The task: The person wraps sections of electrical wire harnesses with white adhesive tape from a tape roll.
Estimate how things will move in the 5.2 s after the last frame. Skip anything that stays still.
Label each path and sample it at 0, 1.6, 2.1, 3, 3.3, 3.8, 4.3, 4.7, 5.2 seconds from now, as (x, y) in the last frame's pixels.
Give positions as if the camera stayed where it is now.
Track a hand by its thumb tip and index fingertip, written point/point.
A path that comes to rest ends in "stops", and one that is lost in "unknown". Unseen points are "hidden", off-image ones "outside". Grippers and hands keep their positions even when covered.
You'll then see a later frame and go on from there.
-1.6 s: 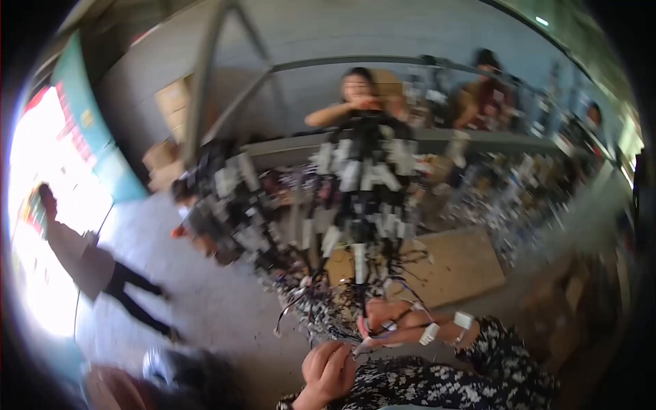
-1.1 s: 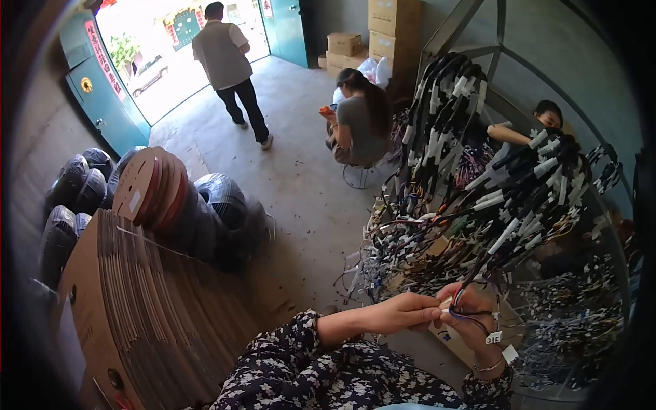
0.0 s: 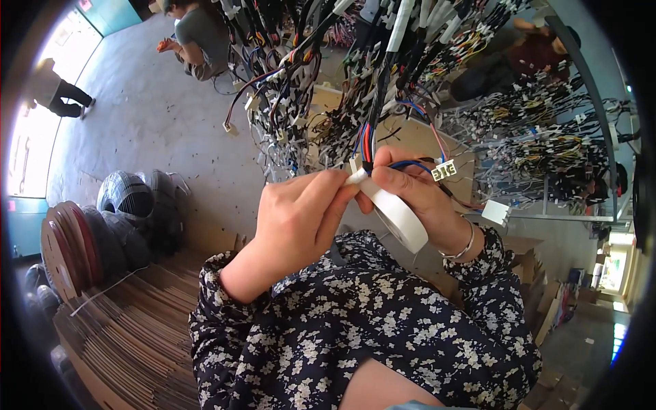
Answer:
white tape roll: (398, 215) (413, 184) (335, 175) (358, 152) (336, 160) (391, 180) (424, 189) (430, 199) hidden
black wire harness with white connectors: (371, 128) (394, 115) (381, 111) (396, 125) (392, 120) (391, 114) (404, 117) (395, 123) (402, 120)
left hand: (351, 189)/(345, 186) (367, 173)/(372, 140) (373, 181)/(380, 166) (389, 171)/(345, 123) (369, 162)/(317, 140) (379, 138)/(386, 154) (381, 155)/(351, 136) (408, 168)/(412, 148) (420, 155)/(409, 149)
right hand: (376, 173)/(370, 185) (407, 145)/(399, 157) (412, 139)/(396, 180) (441, 151)/(416, 154) (432, 169)/(417, 163) (411, 166)/(411, 138) (409, 173)/(400, 163) (409, 181)/(395, 172) (413, 179)/(407, 165)

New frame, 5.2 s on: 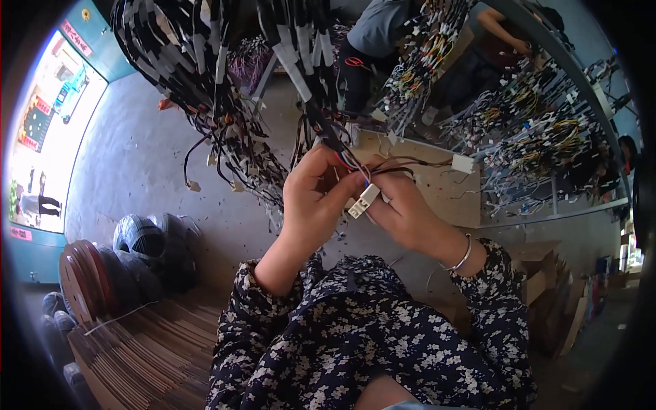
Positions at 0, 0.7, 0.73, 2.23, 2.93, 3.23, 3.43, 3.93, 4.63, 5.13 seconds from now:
white tape roll: hidden hidden hidden (468, 175) (433, 224) (482, 181) (481, 170) (432, 178) (433, 162) (457, 174)
black wire harness with white connectors: (336, 146) (347, 120) (360, 120) (427, 113) hidden hidden hidden hidden hidden hidden
black wire harness with white connectors: hidden hidden hidden (375, 101) (371, 131) (366, 130) (362, 128) (331, 118) (312, 138) (319, 147)
left hand: (361, 175)/(348, 172) (363, 146)/(353, 151) (366, 143)/(357, 149) (363, 114)/(363, 104) (361, 164)/(351, 160) (362, 164)/(359, 146) (356, 162)/(355, 146) (348, 160)/(332, 132) (345, 159)/(344, 140) (348, 177)/(349, 159)
right hand: (358, 200)/(353, 187) (361, 174)/(370, 157) (363, 173)/(370, 157) (465, 180)/(439, 146) (432, 245)/(403, 209) (527, 163)/(439, 119) (528, 143)/(427, 96) (436, 169)/(404, 142) (428, 161)/(379, 149) (466, 184)/(405, 170)

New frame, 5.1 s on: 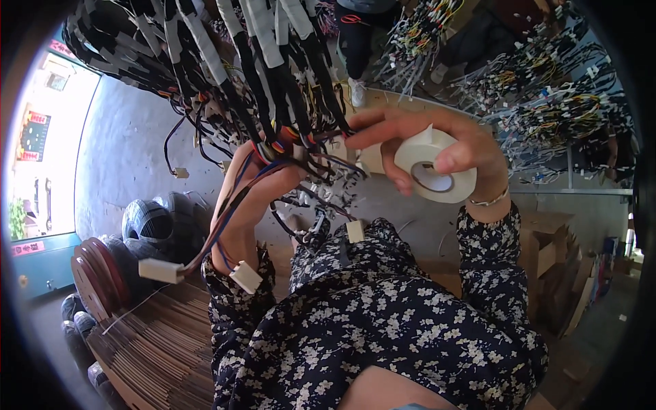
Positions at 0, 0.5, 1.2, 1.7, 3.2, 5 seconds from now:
white tape roll: (436, 167) (417, 203) (459, 252) (460, 246) (423, 234) (319, 169)
black wire harness with white connectors: (256, 138) (266, 130) (267, 113) (267, 113) hidden hidden
black wire harness with white connectors: (338, 115) (329, 121) (388, 150) (383, 154) (335, 159) (323, 162)
left hand: (301, 168)/(304, 145) (318, 167)/(314, 143) (362, 225)/(350, 184) (369, 203)/(371, 163) (389, 265)/(363, 221) (282, 223)/(273, 184)
right hand: (447, 183)/(360, 161) (401, 221)/(350, 178) (504, 251)/(392, 248) (507, 247)/(409, 266) (402, 269)/(409, 199) (305, 215)/(299, 140)

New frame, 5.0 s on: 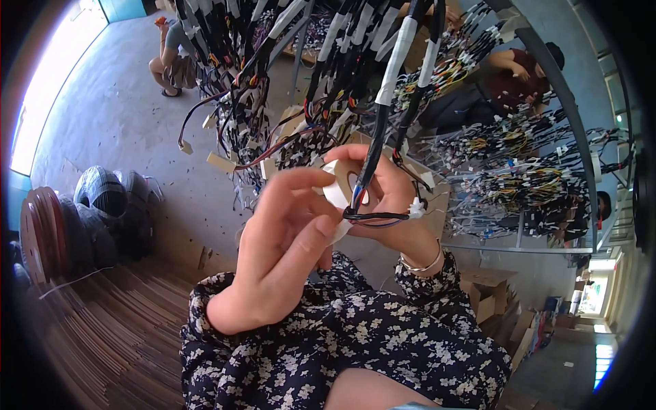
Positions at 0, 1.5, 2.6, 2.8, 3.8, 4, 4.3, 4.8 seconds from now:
white tape roll: (346, 186) (346, 216) (326, 224) (331, 238) hidden hidden hidden (355, 217)
black wire harness with white connectors: (364, 179) (332, 189) (319, 182) (323, 168) (320, 152) (327, 146) (322, 143) (329, 163)
left hand: (331, 220)/(325, 185) (298, 235)/(295, 223) (295, 231)/(284, 220) (298, 223)/(289, 212) (304, 205)/(324, 193) (308, 197)/(320, 184) (303, 191)/(309, 176) (316, 205)/(325, 194)
right hand: (325, 222)/(332, 156) (320, 260)/(313, 221) (304, 235)/(296, 212) (317, 207)/(297, 206) (330, 209)/(316, 177) (331, 202)/(322, 172) (330, 193)/(319, 167) (337, 198)/(329, 185)

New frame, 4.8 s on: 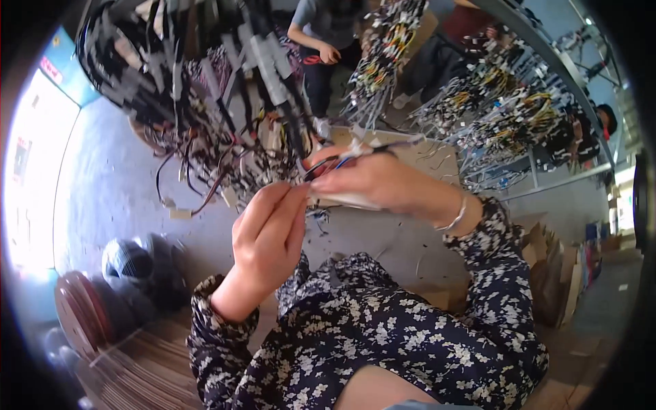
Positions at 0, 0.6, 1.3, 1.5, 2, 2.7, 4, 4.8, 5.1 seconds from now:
white tape roll: (346, 199) (348, 186) (368, 181) (373, 186) (368, 180) (293, 199) (231, 132) hidden hidden
black wire harness with white connectors: (299, 152) (323, 133) (320, 131) (322, 133) (314, 127) (310, 113) (271, 110) (332, 79) (347, 68)
left hand: (299, 197)/(302, 183) (312, 182)/(315, 163) (305, 185)/(318, 159) (312, 188)/(328, 161) (309, 180)/(315, 159) (319, 194)/(309, 161) (247, 144)/(179, 132) (333, 123)/(321, 117) (361, 110)/(354, 95)
right hand: (320, 185)/(311, 175) (339, 178)/(327, 167) (332, 149)/(323, 167) (341, 151)/(329, 170) (339, 129)/(323, 156) (319, 116)/(309, 147) (277, 134)/(268, 129) (347, 122)/(337, 128) (365, 113)/(350, 110)

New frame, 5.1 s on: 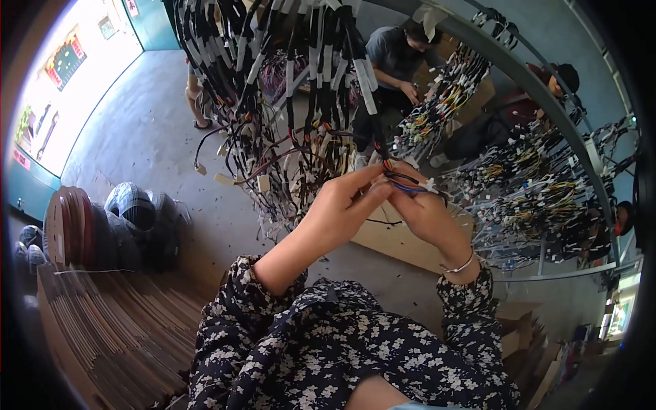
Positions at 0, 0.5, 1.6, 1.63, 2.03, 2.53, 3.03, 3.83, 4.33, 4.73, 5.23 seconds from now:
white tape roll: hidden hidden (343, 185) (343, 190) (372, 184) (384, 185) (376, 180) (386, 189) (301, 191) (321, 147) (321, 138)
black wire harness with white connectors: (381, 146) (376, 142) (333, 138) (341, 135) (366, 138) (373, 144) (365, 143) (371, 155) hidden hidden hidden
black wire harness with white connectors: hidden hidden hidden hidden (353, 128) (340, 147) (352, 144) (359, 162) hidden hidden hidden
black wire harness with white connectors: hidden hidden (280, 114) (280, 114) (280, 114) (280, 114) (280, 114) (280, 114) (297, 109) (313, 133) (321, 129)
left hand: (380, 186)/(380, 170) (393, 173)/(383, 173) (317, 194)/(326, 160) (328, 205)/(334, 163) (329, 147)/(332, 121) (326, 177)/(324, 159) (336, 179)/(343, 161) (350, 206)/(369, 196) (278, 137)/(267, 113) (291, 156)/(277, 128) (265, 128)/(263, 115)
right hand: (384, 188)/(374, 179) (375, 191)/(369, 189) (343, 185)/(351, 136) (333, 189)/(344, 138) (363, 175)/(369, 151) (384, 180)/(377, 157) (376, 172)/(372, 154) (400, 175)/(375, 166) (289, 174)/(325, 118) (325, 116)/(314, 99) (312, 105)/(312, 99)

